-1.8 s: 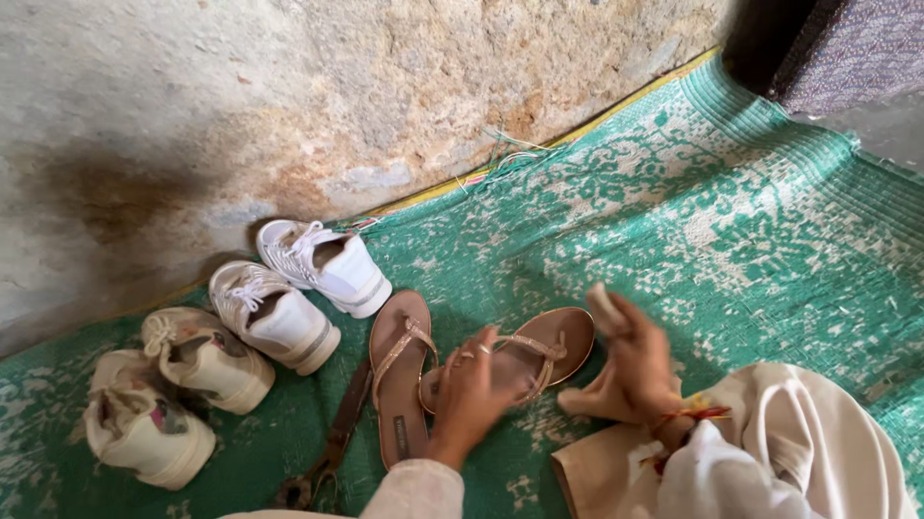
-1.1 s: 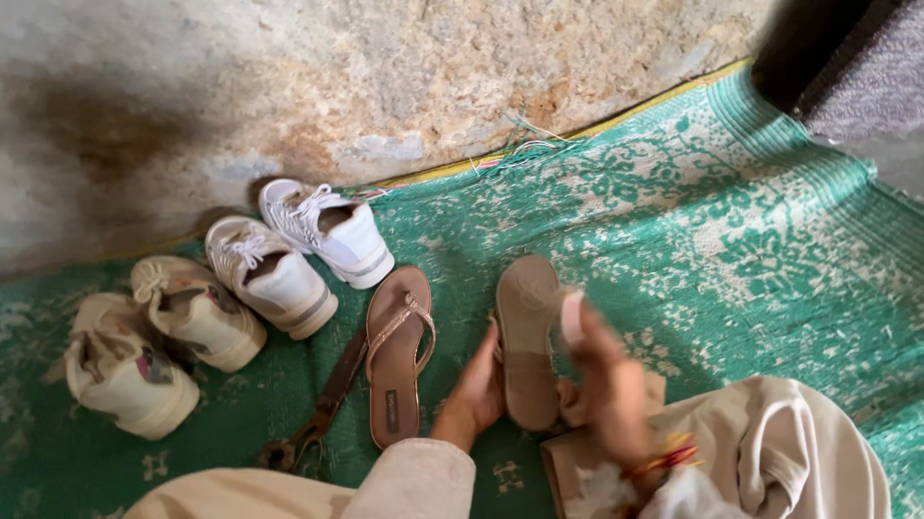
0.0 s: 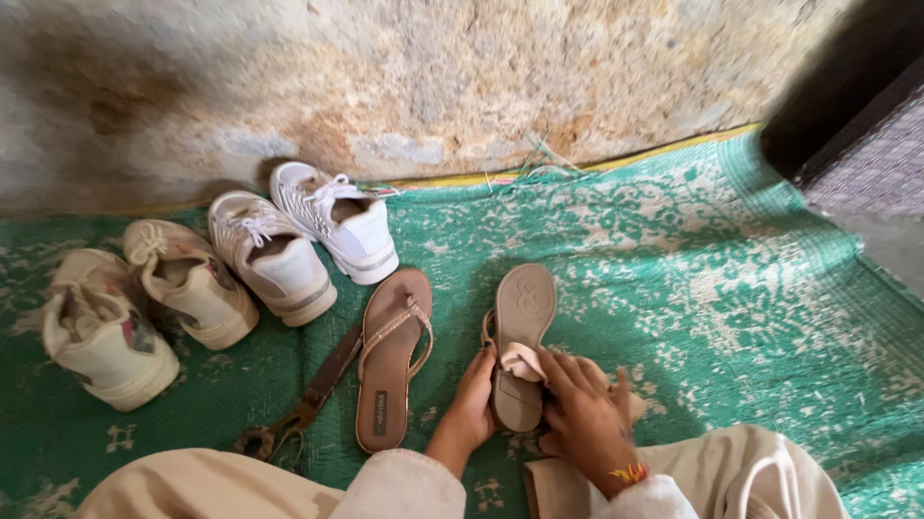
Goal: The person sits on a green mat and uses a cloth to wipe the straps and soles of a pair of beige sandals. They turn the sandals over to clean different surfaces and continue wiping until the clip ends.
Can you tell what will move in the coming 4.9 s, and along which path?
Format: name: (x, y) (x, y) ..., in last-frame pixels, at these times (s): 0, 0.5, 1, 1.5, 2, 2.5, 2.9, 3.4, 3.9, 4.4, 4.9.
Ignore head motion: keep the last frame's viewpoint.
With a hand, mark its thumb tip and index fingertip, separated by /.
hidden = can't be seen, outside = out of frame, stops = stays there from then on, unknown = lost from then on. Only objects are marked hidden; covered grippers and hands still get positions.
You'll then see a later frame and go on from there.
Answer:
beige wiping cloth: (556, 379) (617, 371) (827, 328) (654, 340) (537, 338) (700, 322) (562, 334) (714, 243) (727, 337) (583, 314) (527, 348)
right hand: (553, 408)/(546, 353) (644, 365)/(655, 358) (819, 323)/(807, 316) (744, 347)/(726, 339) (598, 354)/(604, 349) (745, 349)/(747, 336) (610, 368)/(589, 349) (667, 329)/(655, 322) (786, 342)/(779, 337) (654, 336)/(635, 321) (609, 357)/(598, 350)

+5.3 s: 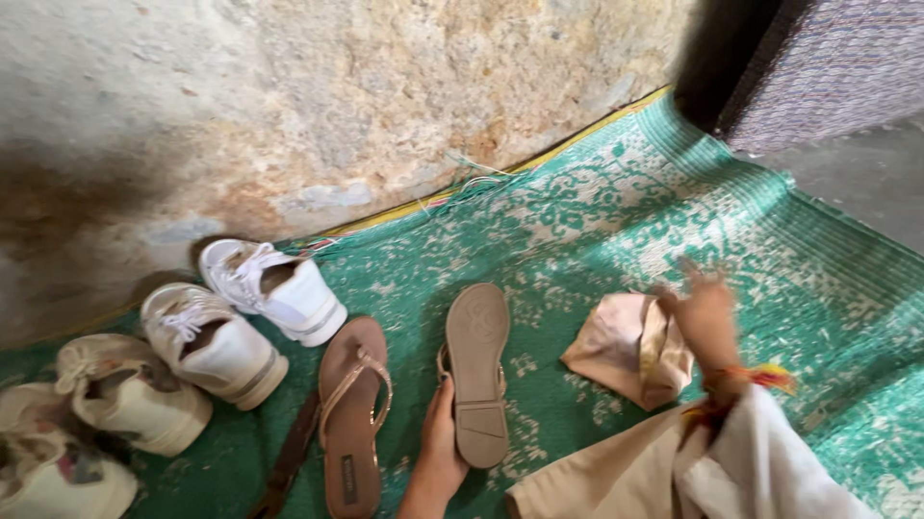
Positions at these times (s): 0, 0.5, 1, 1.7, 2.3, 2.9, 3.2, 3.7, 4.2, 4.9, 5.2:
beige thong sandal: (478, 375) (477, 376) (480, 377) (478, 374) (484, 365) (461, 337) (473, 337) (473, 326) stops
beige wiping cloth: (630, 349) (671, 288) (618, 311) (580, 338) (565, 407) (559, 344) (475, 482) (512, 400) (532, 355) (500, 351) (500, 366)
left hand: (445, 375)/(471, 368) (445, 376)/(470, 368) (450, 373)/(471, 371) (446, 371)/(472, 364) (446, 364)/(475, 355) (459, 350)/(453, 317) (483, 383)/(483, 349) (468, 375)/(474, 350) (468, 358)/(471, 342) (448, 347)/(452, 337) (445, 345)/(450, 336)
right hand: (653, 300)/(671, 269) (630, 328)/(618, 286) (643, 284)/(615, 279) (588, 361)/(560, 320) (570, 374)/(550, 366) (583, 367)/(565, 340) (511, 464)/(494, 468) (528, 403)/(502, 365) (547, 359)/(544, 301) (468, 335)/(461, 296) (465, 355)/(466, 314)

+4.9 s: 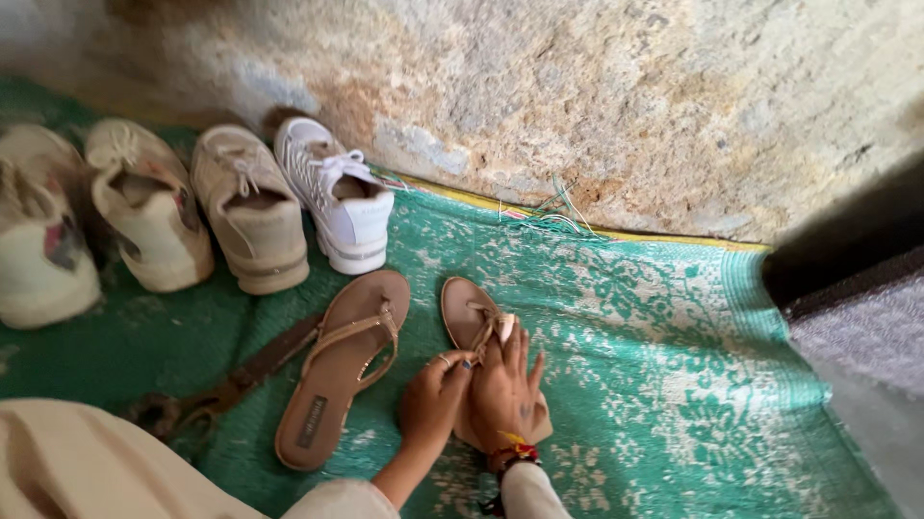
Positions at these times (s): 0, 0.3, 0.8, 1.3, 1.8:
beige thong sandal: (482, 350) (482, 350) (482, 350) (506, 366) (482, 390)
beige wiping cloth: (505, 396) (500, 411) (506, 430) (539, 452) (517, 417)
left hand: (464, 365)/(469, 357) (459, 361)/(463, 354) (480, 384)/(478, 362) (479, 375)/(484, 363) (480, 383)/(487, 380)
right hand: (483, 364)/(498, 325) (473, 381)/(494, 344) (515, 449)/(516, 402) (554, 461)/(539, 435) (513, 442)/(511, 391)

